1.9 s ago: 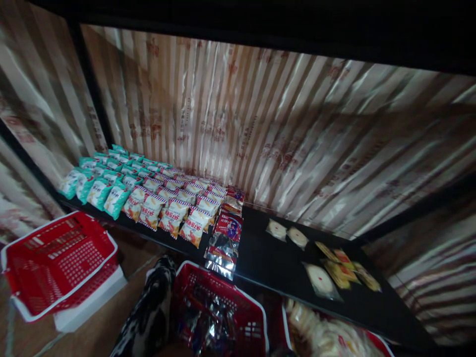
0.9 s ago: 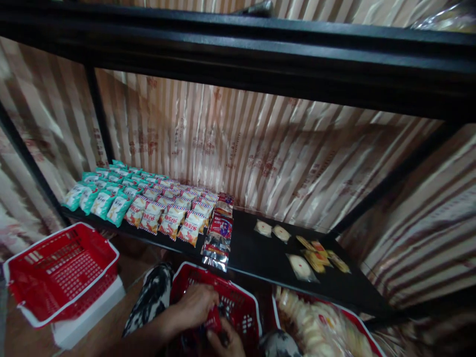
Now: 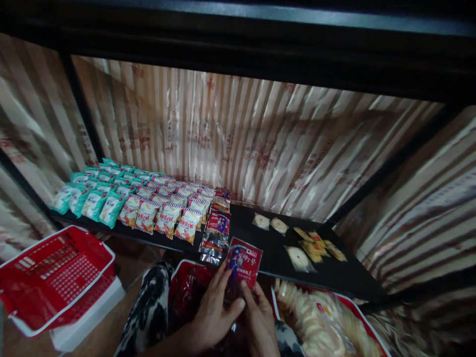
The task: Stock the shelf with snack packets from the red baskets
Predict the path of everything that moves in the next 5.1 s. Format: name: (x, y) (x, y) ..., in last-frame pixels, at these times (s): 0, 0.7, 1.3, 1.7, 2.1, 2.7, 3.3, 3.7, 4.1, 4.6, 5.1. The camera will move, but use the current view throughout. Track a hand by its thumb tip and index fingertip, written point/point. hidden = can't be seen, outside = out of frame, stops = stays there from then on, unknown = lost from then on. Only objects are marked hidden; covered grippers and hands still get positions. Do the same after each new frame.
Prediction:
red and silver snack packet: (241, 273) (236, 257) (232, 206) (226, 203) (224, 201) (223, 195) stops
left hand: (238, 302)/(231, 272) (231, 243)/(235, 250) (227, 227)/(231, 215) (221, 220)/(222, 208) (220, 219)/(220, 208) (227, 223)/(222, 212) stops
right hand: (243, 283)/(240, 276) (246, 255)/(244, 253) (235, 205)/(240, 205) (231, 203)/(235, 200) (228, 203)/(231, 202) (219, 198)/(221, 194) (217, 199)/(219, 195) (216, 200)/(218, 196) (216, 200)/(217, 196) (215, 200)/(218, 195) (222, 194)/(222, 192)

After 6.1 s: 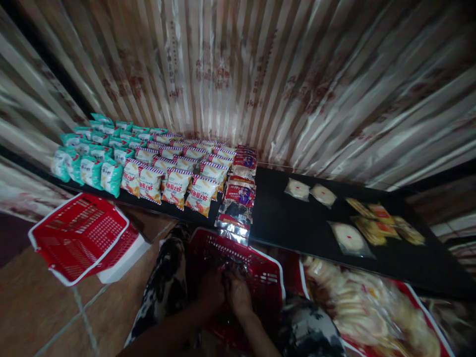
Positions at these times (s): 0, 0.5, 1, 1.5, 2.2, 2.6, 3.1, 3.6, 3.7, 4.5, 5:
red and silver snack packet: hidden hidden hidden (235, 300) (260, 265) (261, 228) (249, 188) (244, 184) stops
left hand: (218, 285)/(223, 275) (214, 286)/(217, 287) (219, 286)/(222, 279) (225, 282)/(234, 272) (244, 291)/(242, 267) (249, 250)/(249, 244) (242, 203)/(236, 193) (238, 203)/(240, 195) (238, 203)/(242, 197) (237, 205)/(241, 197) (234, 211)/(241, 202)
right hand: (230, 285)/(223, 275) (231, 271)/(222, 263) (228, 288)/(219, 272) (240, 293)/(247, 303) (281, 278)/(275, 275) (279, 234)/(277, 229) (259, 183)/(262, 182) (256, 182)/(258, 179) (255, 182)/(259, 179) (253, 187)/(256, 181) (259, 191)/(260, 184)

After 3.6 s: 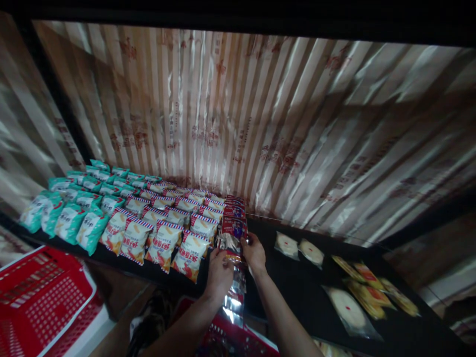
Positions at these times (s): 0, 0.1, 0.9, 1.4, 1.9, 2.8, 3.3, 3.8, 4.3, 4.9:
red and silver snack packet: hidden hidden hidden hidden hidden hidden outside outside outside (249, 327)
left hand: (228, 263)/(229, 253) (228, 264)/(231, 255) (227, 266)/(231, 256) (223, 276)/(231, 264) outside outside/(212, 341) outside outside outside/(216, 345) outside/(236, 333)
right hand: (244, 238)/(246, 234) (244, 238)/(247, 233) (242, 243)/(245, 235) (248, 250)/(249, 241) outside unknown

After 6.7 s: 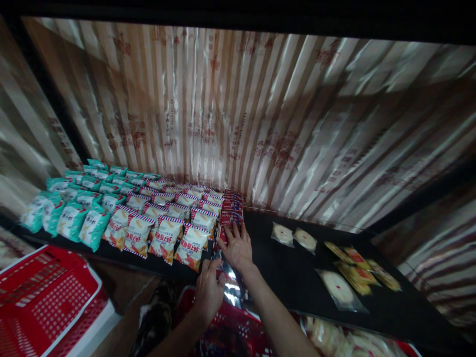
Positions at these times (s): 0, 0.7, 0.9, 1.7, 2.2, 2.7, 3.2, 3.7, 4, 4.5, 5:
red and silver snack packet: hidden hidden hidden hidden hidden (210, 353) outside (249, 340) (261, 295) (247, 220) (238, 208)
left hand: (218, 275)/(221, 261) (220, 274)/(221, 262) (219, 275)/(219, 261) outside outside unknown
right hand: (219, 237)/(226, 225) (219, 238)/(225, 226) (220, 237)/(226, 225) (243, 348)/(240, 347) outside/(210, 342) (224, 346)/(218, 350) outside outside/(271, 354) (282, 317)/(282, 302) (258, 222)/(260, 220) (248, 210)/(249, 208)

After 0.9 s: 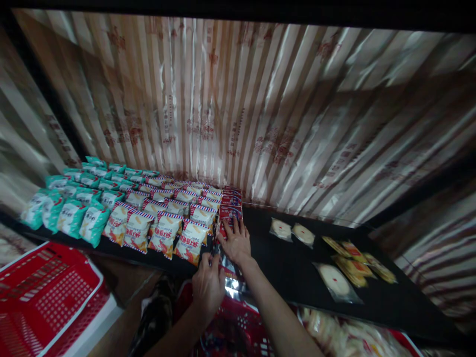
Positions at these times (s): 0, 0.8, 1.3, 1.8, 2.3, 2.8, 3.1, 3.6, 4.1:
red and silver snack packet: hidden hidden hidden (210, 343) (213, 347) (247, 331) (260, 288) (246, 215) (238, 204)
left hand: (218, 269)/(219, 256) outside outside unknown
right hand: (219, 232)/(225, 220) (242, 338)/(239, 337) (220, 349)/(210, 333) (223, 336)/(217, 340) outside outside/(268, 344) (279, 308)/(280, 295) (257, 218)/(259, 216) (247, 206)/(248, 203)

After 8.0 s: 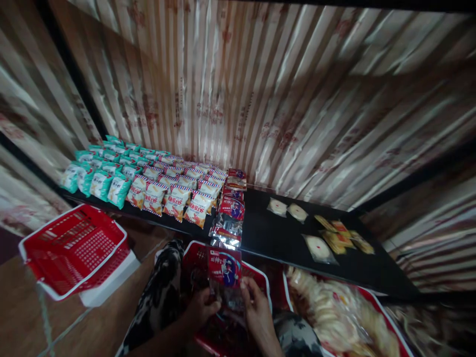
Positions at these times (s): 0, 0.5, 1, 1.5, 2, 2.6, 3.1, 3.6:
red and silver snack packet: (225, 279) (252, 252) (249, 205) (242, 191) (239, 189) (238, 187) (238, 182) (238, 182)
left hand: (226, 304)/(222, 301) (239, 269)/(238, 261) (239, 223)/(240, 209) (237, 201)/(238, 194) (234, 199)/(236, 193) (235, 198)/(237, 193) (243, 193)/(239, 185) (242, 193)/(238, 185)
right hand: (242, 284)/(237, 286) (268, 254)/(265, 252) (260, 199)/(258, 200) (252, 187)/(250, 187) (248, 187)/(247, 187) (247, 187)/(246, 188) (247, 184)/(247, 185) (250, 173)/(245, 177)

